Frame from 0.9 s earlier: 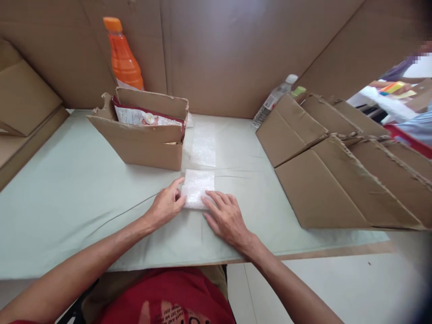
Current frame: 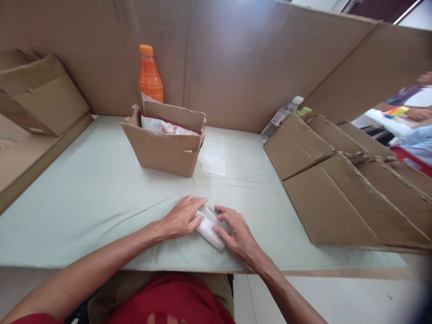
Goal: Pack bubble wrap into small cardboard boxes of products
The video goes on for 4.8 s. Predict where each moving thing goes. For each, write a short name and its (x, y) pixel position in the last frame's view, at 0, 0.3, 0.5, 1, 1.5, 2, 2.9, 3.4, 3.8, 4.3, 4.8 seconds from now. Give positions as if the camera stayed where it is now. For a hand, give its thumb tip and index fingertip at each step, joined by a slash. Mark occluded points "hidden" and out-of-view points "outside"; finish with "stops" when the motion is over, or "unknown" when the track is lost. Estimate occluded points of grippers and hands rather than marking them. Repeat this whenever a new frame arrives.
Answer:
cardboard box with white snack packets: (167, 141) (167, 141) (167, 141) (168, 140) (171, 141) (180, 173) (36, 155) (37, 151) stops
bubble wrap sheet: (211, 228) (206, 230) (214, 150) (164, 141) (170, 159) (177, 178) (177, 178) hidden hidden hidden hidden
bubble wrap sheet: (214, 156) (214, 156) (214, 156) (214, 156) (214, 156) (214, 156) (214, 156) (214, 156) (214, 156) (221, 141) (182, 112)
left hand: (198, 215)/(209, 200) (196, 222)/(206, 206) (161, 160)/(157, 135) (138, 150)/(139, 130) (137, 153)/(128, 135) (140, 211)/(136, 189) (39, 198)/outside unknown
right hand: (216, 225)/(217, 223) (211, 226)/(209, 223) (219, 158)/(221, 159) (169, 142)/(168, 144) (212, 150)/(213, 143) (208, 183)/(208, 176) (87, 158)/(93, 136) (123, 183)/(115, 172) (198, 175)/(197, 164) (227, 143)/(226, 149) (178, 114)/(179, 116)

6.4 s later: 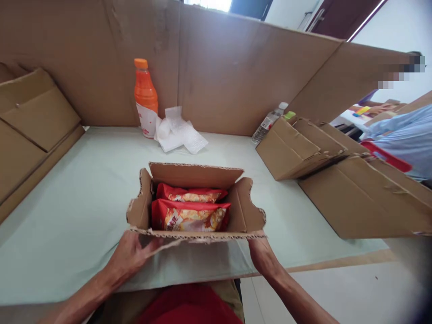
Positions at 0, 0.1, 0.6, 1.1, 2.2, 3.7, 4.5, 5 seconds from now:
cardboard box with red snack packets: (194, 209) (189, 192) (178, 155) (179, 157) (181, 155) stops
bubble wrap sheet: (186, 131) (186, 131) (186, 131) (201, 119) (219, 220) (210, 227) (230, 193) (175, 161)
left hand: (160, 233)/(157, 232) (160, 216)/(156, 213) (161, 180)/(154, 175) (161, 180)/(154, 177) (202, 226)/(205, 210) (198, 229)/(199, 215) (168, 173)/(174, 146) (151, 173)/(162, 152)
right hand: (238, 218)/(224, 213) (233, 202)/(219, 199) unknown

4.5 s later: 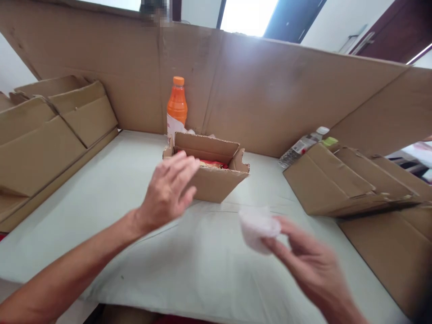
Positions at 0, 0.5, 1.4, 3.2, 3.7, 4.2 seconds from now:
cardboard box with red snack packets: (206, 169) (203, 169) (223, 185) (118, 131) stops
bubble wrap sheet: (259, 229) (196, 177) (222, 191) hidden hidden hidden
left hand: (190, 190)/(202, 166) (172, 186)/(187, 168) (189, 214)/(185, 187) (130, 164)/(130, 154) (182, 194)/(176, 186) outside/(272, 322)
right hand: (264, 237)/(257, 229) (211, 179)/(214, 184) (237, 204)/(240, 196) (161, 199)/(161, 186) (269, 219)/(265, 208) (341, 182)/(340, 181)

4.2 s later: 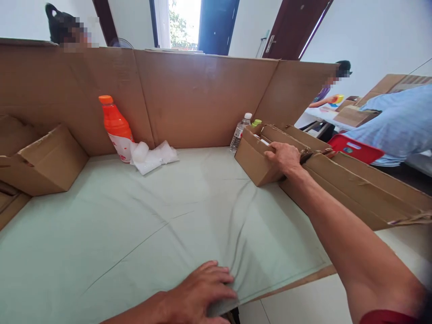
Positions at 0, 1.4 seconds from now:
cardboard box with white product carton: (260, 157) (147, 196)
left hand: outside/(234, 290) (115, 216)/(108, 209)
right hand: (263, 152)/(263, 152) (170, 176)/(171, 186)

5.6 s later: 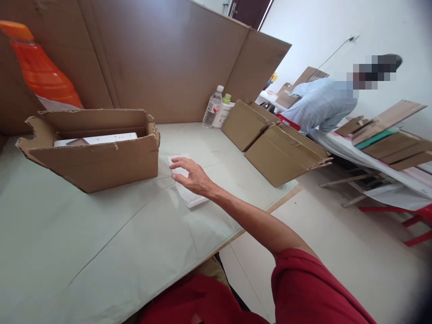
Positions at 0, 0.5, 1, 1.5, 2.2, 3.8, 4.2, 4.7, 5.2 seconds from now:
cardboard box with white product carton: (95, 151) (100, 153) (96, 149) (106, 148) stops
bubble wrap sheet: (189, 186) (189, 186) (189, 186) (191, 181) (190, 197) (182, 202) (182, 198) (178, 214) (177, 225)
right hand: (172, 175)/(167, 170) (148, 172)/(149, 151) (146, 165)/(146, 149) (198, 180)/(187, 174) (197, 212)/(199, 211) (213, 195)/(208, 189) (189, 232)/(181, 228) (195, 231)/(188, 223) (191, 235)/(184, 226)

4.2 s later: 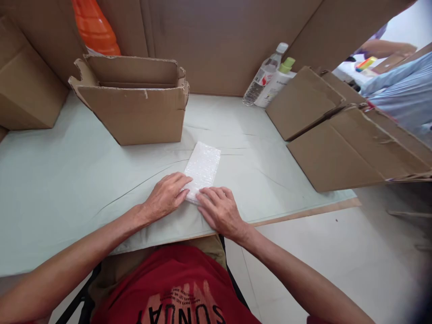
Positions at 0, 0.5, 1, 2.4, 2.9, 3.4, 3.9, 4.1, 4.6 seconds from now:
cardboard box with white product carton: (135, 102) (135, 102) (135, 102) (135, 102) (125, 111) (120, 128) (134, 136) (152, 131) (49, 149)
bubble wrap sheet: (202, 171) (195, 186) (192, 195) (199, 99) (175, 92) (169, 122) stops
left hand: (186, 190)/(193, 182) (182, 195)/(188, 188) (178, 200)/(184, 191) (111, 105)/(104, 64) (98, 138)/(116, 130) (98, 158)/(112, 147) (105, 179)/(83, 154) (130, 175)/(113, 153) (75, 218)/(21, 200)
right hand: (201, 206)/(194, 200) (207, 207)/(203, 198) (203, 209)/(198, 199) (206, 104)/(214, 79) (181, 85)/(187, 83) (177, 121)/(184, 126) (184, 145)/(184, 131) (186, 141)/(188, 138) (98, 134)/(93, 115)

